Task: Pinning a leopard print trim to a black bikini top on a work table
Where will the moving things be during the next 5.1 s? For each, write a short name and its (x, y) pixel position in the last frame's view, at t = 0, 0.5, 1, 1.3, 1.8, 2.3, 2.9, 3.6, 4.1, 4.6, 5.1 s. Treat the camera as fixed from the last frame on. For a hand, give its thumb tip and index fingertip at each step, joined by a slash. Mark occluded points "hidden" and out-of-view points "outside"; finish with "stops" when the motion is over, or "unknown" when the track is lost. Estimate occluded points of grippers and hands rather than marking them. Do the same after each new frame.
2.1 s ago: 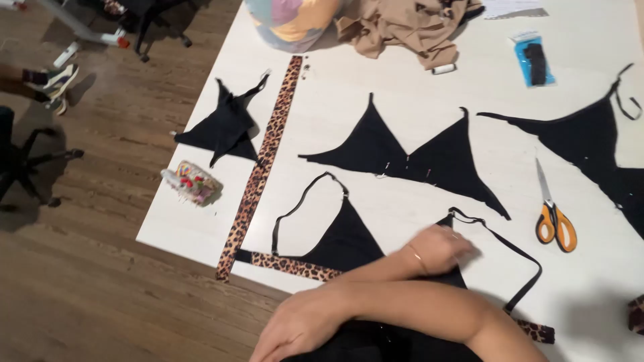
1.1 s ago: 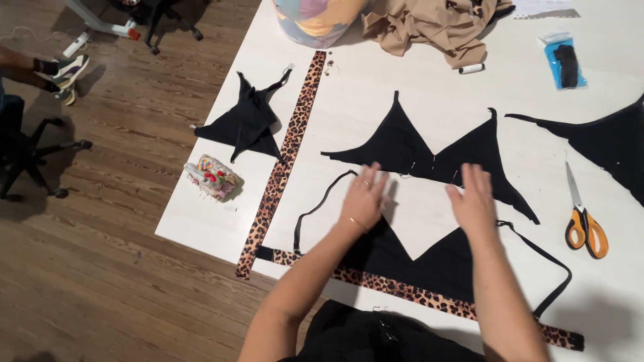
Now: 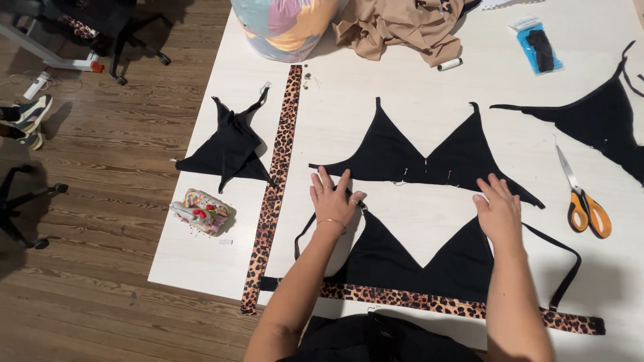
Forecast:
leopard print trim strip: (275, 187) (275, 187) (275, 185) (275, 185) (275, 184) (275, 167) (325, 182) (406, 183) (417, 185) (427, 182) (422, 182)
left hand: (363, 192)/(348, 170) (341, 206)/(332, 186) (266, 250)/(253, 239) (265, 248)/(256, 242) (262, 247)/(254, 245) (270, 226)/(265, 223) (368, 209)/(365, 194) (349, 173)/(343, 179) (309, 168)/(294, 177) (310, 179)/(306, 182) (321, 180)/(299, 176)
right hand: (474, 197)/(476, 180) (449, 199)/(449, 189) (354, 246)/(352, 245) (346, 259)/(343, 257) (351, 254)/(348, 253) (353, 240)/(349, 238) (393, 233)/(397, 227) (518, 197)/(525, 198) (525, 190)/(529, 196) (534, 184)/(539, 189) (454, 187)/(456, 175)

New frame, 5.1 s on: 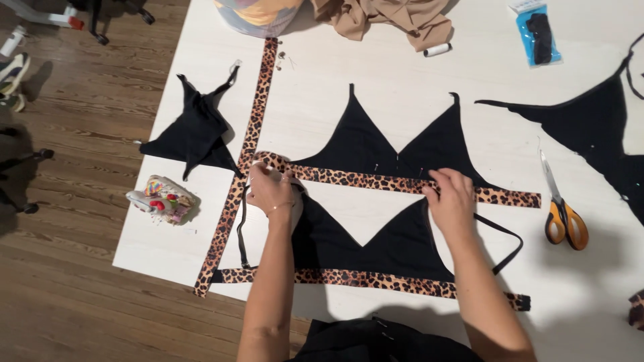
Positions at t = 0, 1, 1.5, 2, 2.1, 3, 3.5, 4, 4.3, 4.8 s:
leopard print trim strip: (392, 184) (405, 181) (406, 180) (405, 180) (405, 181) (400, 180) (391, 181) stops
left hand: (290, 174)/(267, 169) (365, 176)/(360, 175) (364, 176)/(359, 173) (365, 176)/(360, 174) (365, 177)/(360, 174) (295, 171)/(290, 169) (291, 167)/(284, 167) (291, 170)/(287, 162) (291, 170)/(287, 166) (288, 165)/(285, 165)
right hand: (426, 191)/(430, 178) (434, 184)/(436, 180) (436, 186)/(422, 183) (424, 184)/(412, 183) (402, 185)/(388, 184) (375, 183)/(368, 174) (363, 174)/(368, 172) (360, 174)/(367, 173) (349, 175)/(348, 174) (324, 181)/(315, 173)

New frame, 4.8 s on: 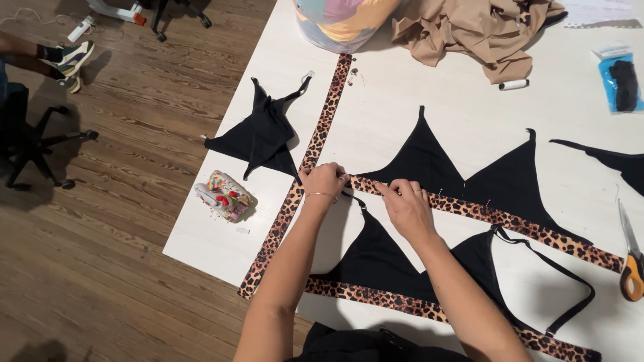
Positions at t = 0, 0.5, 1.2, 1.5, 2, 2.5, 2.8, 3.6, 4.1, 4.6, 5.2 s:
leopard print trim strip: (471, 210) (439, 215) (408, 218) (408, 218) (408, 218) (458, 216) (465, 207) (477, 204) (469, 203) (463, 207) (452, 204)
colorful sewing-machine-shaped pincushion: (225, 196) (225, 196) (234, 200) (243, 203) (245, 209) (242, 205) stops
left hand: (346, 176)/(342, 175) (306, 195)/(300, 190) (229, 206)/(224, 192) (230, 203)/(231, 194) (228, 204)/(230, 205) (364, 204)/(366, 197) (342, 216)/(336, 211) (394, 191)/(391, 186) (346, 175)/(339, 175) (334, 167)/(329, 168) (349, 177)/(353, 165)
right hand: (386, 196)/(378, 187) (375, 198)/(370, 190) (251, 206)/(241, 184) (250, 201)/(243, 197) (258, 200)/(258, 199) (453, 181)/(448, 178) (456, 190)/(451, 189) (443, 192)/(438, 193) (441, 191)/(438, 191) (439, 188)/(435, 187) (398, 177)/(395, 174)

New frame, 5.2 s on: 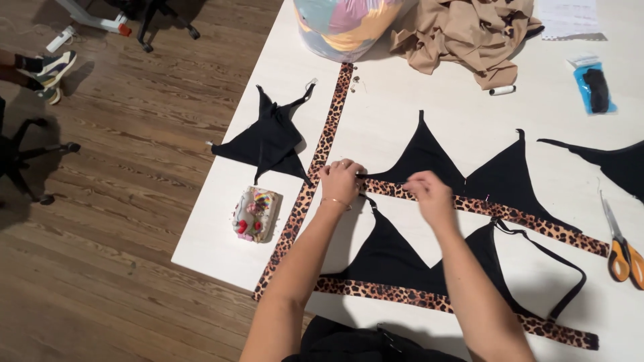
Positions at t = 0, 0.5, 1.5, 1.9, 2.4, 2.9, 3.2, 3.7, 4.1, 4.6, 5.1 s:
left hand: (358, 183)/(361, 171) (359, 184)/(356, 180) (358, 182)/(354, 180) (358, 182)/(354, 179) (358, 182)/(355, 179) (356, 190)/(353, 185) (350, 201)/(351, 200) (358, 186)/(353, 183) (356, 184)/(351, 180) (354, 178)/(350, 180) (348, 180)/(341, 169)
right hand: (411, 182)/(407, 179) (382, 178)/(377, 178) (377, 181)/(376, 182) (377, 180)/(375, 178) (375, 178)/(374, 176) (372, 185)/(371, 184) (373, 186)/(372, 186) (373, 186)/(372, 187) (373, 185)/(372, 186) (374, 185)/(372, 187) (369, 170)/(364, 171)

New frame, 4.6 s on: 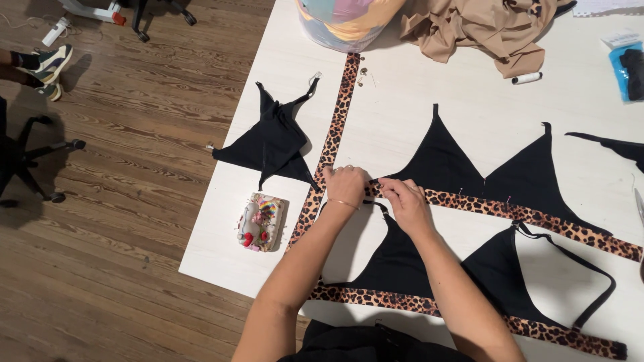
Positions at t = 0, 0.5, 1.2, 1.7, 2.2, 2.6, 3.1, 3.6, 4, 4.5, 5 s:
leopard print trim strip: (483, 206) (483, 206) (482, 207) (475, 204) (479, 205) (511, 215) (538, 229) (541, 225) (576, 224) (564, 222) (549, 269)
left hand: (363, 179)/(359, 180) (356, 182)/(349, 171) (362, 198)/(361, 183) (351, 185)/(344, 176) (352, 169)/(350, 162) (437, 202)/(455, 190) (550, 223)/(546, 209) (543, 218)/(541, 206) (583, 235)/(588, 216) (478, 250)/(497, 255) (463, 220)/(465, 224)
right hand: (384, 191)/(383, 192) (379, 174)/(374, 175) (381, 175)/(375, 176) (429, 221)/(431, 214) (621, 248)/(627, 230) (632, 237)/(632, 237) (545, 219)/(566, 212) (551, 229)/(554, 221) (606, 217)/(607, 213) outside outside

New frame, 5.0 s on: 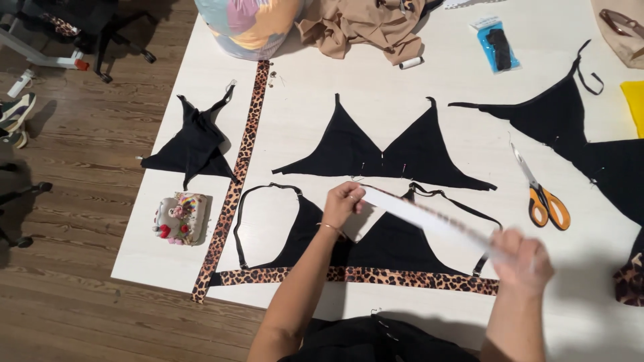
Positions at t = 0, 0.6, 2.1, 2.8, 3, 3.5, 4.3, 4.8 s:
leopard print trim strip: (428, 218) (387, 236) (380, 178) (386, 180) (388, 180) (384, 177) (385, 179) (399, 179)
left hand: (364, 191)/(366, 194) (381, 184)/(381, 182) (370, 177)/(370, 175) (378, 174)/(379, 172) (386, 180)/(385, 181) (394, 191)/(395, 186) (391, 206)/(387, 190) (395, 207)/(389, 200)
right hand: (527, 256)/(521, 263) (377, 193)/(383, 188) (388, 175)/(391, 176) (391, 177)/(392, 178) (392, 176)/(392, 177) (337, 184)/(333, 185) (340, 189)/(338, 184) (352, 190)/(353, 184)

